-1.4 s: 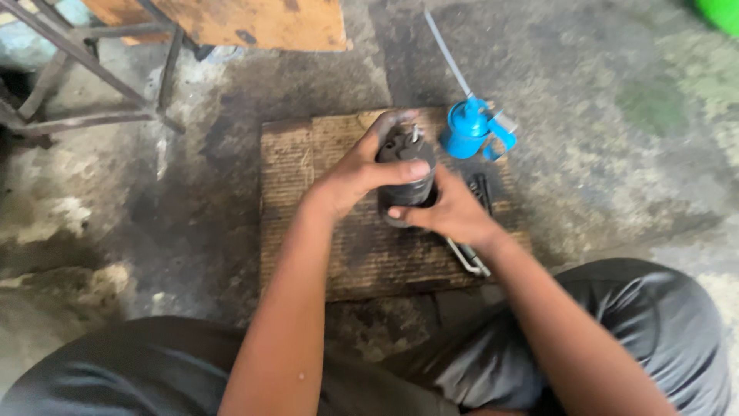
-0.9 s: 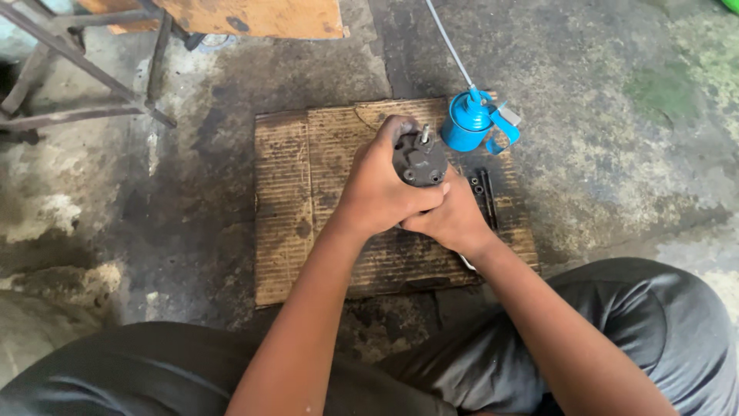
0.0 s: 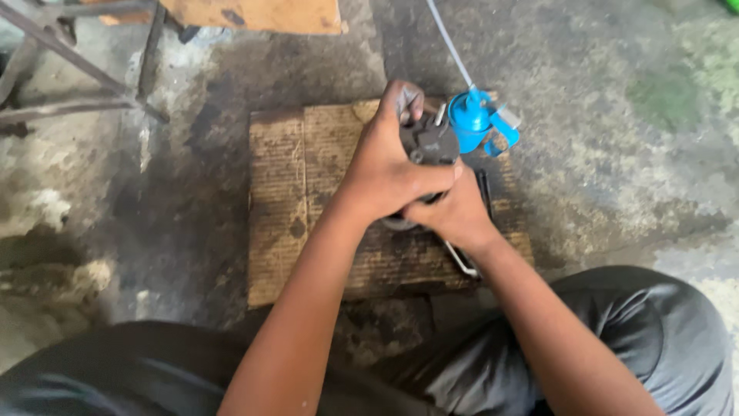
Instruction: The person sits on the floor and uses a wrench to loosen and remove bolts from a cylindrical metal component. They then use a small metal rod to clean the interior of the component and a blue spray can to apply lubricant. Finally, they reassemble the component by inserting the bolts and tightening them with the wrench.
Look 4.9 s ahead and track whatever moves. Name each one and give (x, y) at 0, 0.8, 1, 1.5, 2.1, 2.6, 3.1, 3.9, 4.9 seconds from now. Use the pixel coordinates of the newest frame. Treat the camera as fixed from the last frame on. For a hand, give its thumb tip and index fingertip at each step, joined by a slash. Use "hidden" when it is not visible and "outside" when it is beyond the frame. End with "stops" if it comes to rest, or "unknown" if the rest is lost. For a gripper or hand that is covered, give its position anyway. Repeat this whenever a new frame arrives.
black cylindrical motor body: (428, 150) (426, 155) (421, 164) (474, 142) (451, 146) (459, 155) (508, 129) (485, 128) (338, 124)
gray metal motor end housing: (400, 221) (399, 219) (396, 214) (431, 192) (420, 195) (422, 205) (435, 205) (348, 160) (272, 138)
left hand: (452, 164)/(415, 110) (409, 227)/(382, 111) (394, 256)/(363, 163) (439, 221)/(428, 154) (447, 217)/(416, 170) (448, 221)/(399, 171) (459, 227)/(412, 169) (373, 152)/(345, 143) (261, 115)/(259, 122)
right hand: (404, 198)/(413, 155) (407, 187)/(419, 158) (404, 187)/(417, 158) (462, 146)/(456, 141) (436, 159)/(443, 148) (439, 163)/(443, 156) (500, 131)/(479, 130) (466, 138)/(467, 139) (347, 127)/(378, 131)

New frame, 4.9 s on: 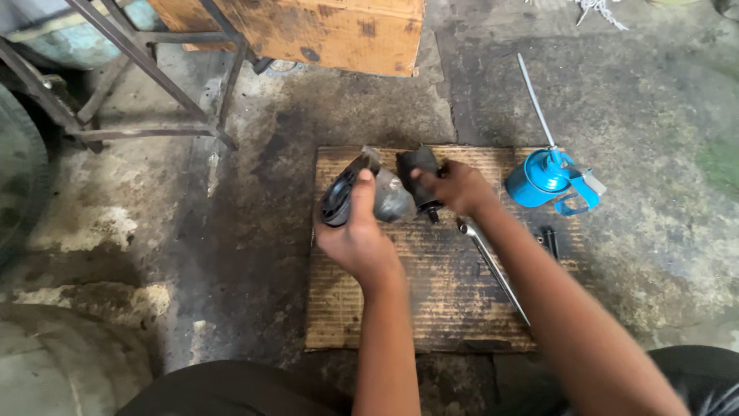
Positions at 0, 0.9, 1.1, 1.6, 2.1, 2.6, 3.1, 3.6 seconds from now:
black cylindrical motor body: (420, 178) (455, 189) stops
gray metal motor end housing: (367, 196) (471, 262) (478, 278) (464, 273) (464, 264) (465, 254) (490, 273) (486, 268)
left hand: (362, 174)/(353, 177) (465, 228)/(439, 256) (481, 244)/(458, 256) (457, 250)/(407, 263) (417, 245)/(420, 258) (419, 252)/(421, 254) (432, 245)/(436, 247) (432, 244)/(436, 242)
right hand: (418, 175)/(445, 180) (520, 280)/(537, 269) (514, 283)/(532, 273) (513, 277)/(526, 268) (493, 255)/(501, 242) (500, 255)/(501, 241) (526, 281)/(522, 262) (519, 285)/(519, 266)

